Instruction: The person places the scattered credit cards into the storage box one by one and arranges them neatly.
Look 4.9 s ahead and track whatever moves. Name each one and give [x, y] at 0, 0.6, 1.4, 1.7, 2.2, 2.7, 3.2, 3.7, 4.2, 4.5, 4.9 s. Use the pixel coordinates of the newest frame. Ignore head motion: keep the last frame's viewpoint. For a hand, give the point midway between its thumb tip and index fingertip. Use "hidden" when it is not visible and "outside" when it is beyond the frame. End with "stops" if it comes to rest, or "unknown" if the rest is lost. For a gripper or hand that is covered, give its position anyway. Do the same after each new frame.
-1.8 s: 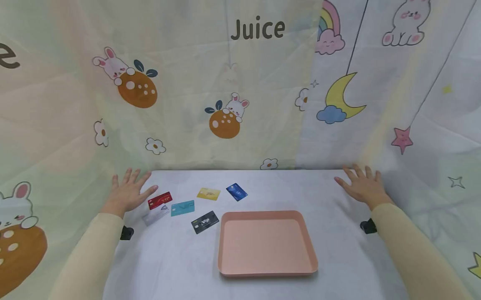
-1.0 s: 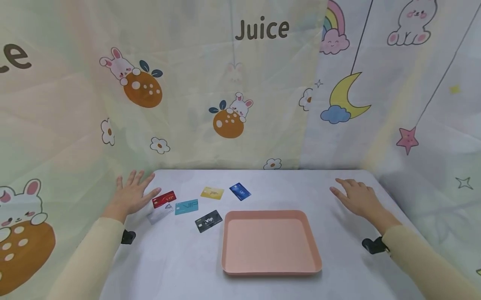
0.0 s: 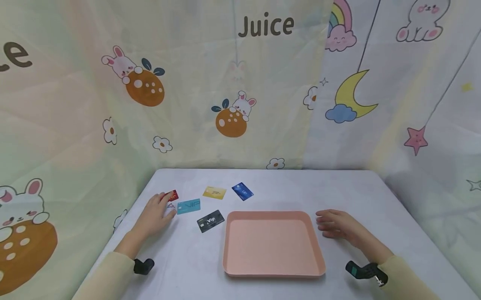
black VIP card: [210, 221] [210, 221] [210, 221] [211, 220] [212, 220] [211, 218] [212, 211] [216, 209] [221, 206] [224, 206] [229, 210]
left hand: [174, 204] [195, 220] [203, 227] [203, 226] [201, 221] [199, 214] [199, 210] [202, 208] [208, 206] [210, 206] [216, 209]
right hand: [322, 215] [313, 221] stops

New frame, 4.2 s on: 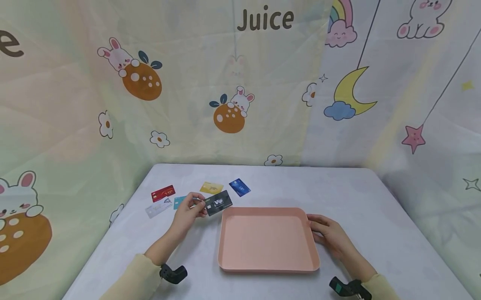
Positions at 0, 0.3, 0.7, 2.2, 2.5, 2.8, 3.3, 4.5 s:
black VIP card: [218, 203] [221, 203] [226, 206] [238, 215] [240, 214] [242, 213] [245, 213] [257, 216]
left hand: [205, 202] [207, 202] [213, 205] [226, 211] [227, 210] [229, 209] [232, 209] [244, 209]

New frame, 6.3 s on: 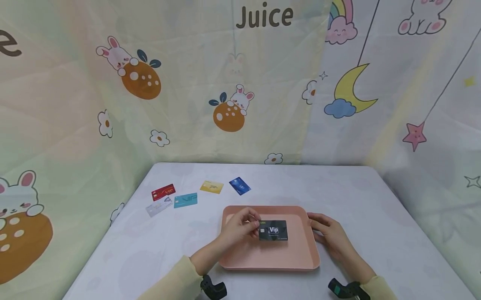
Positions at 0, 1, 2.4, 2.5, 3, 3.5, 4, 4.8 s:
black VIP card: [273, 230] [286, 248] [295, 257] stops
left hand: [261, 222] [276, 238] [285, 249] [286, 250] [285, 251] [282, 248] [273, 239] [253, 224]

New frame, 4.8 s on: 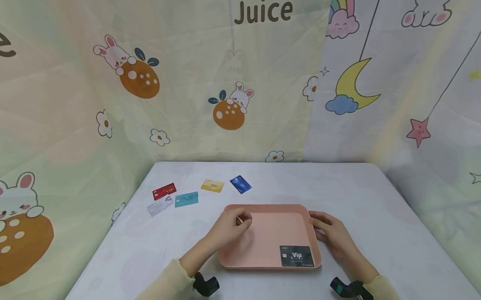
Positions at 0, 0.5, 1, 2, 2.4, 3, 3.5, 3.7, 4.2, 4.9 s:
left hand: [253, 223] [242, 217] [222, 208] [193, 202] [182, 199] [170, 201] [164, 202] [163, 203] [157, 205] [152, 210]

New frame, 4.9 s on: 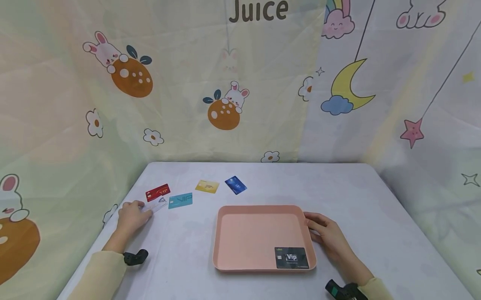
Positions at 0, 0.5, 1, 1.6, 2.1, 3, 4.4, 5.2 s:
white VIP card: [155, 206] [154, 204] [152, 205] [152, 203] [156, 201] [171, 202] [197, 204] [205, 205]
left hand: [145, 211] [145, 209] [140, 204] [142, 200] [145, 197] [161, 198] [185, 198] [195, 199]

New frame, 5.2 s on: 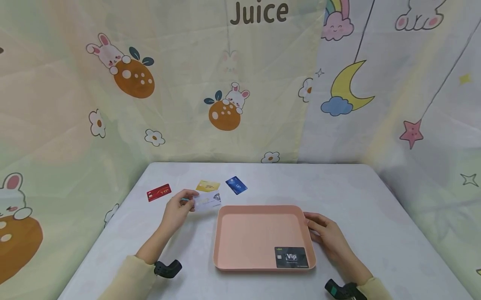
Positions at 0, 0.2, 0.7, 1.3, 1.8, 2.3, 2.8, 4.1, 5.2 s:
white VIP card: [207, 201] [209, 199] [218, 204] [227, 210] [234, 214] [240, 216] [245, 216] [267, 226] [276, 235]
left hand: [196, 199] [198, 197] [207, 202] [218, 207] [224, 210] [228, 212] [233, 212] [255, 221] [266, 229]

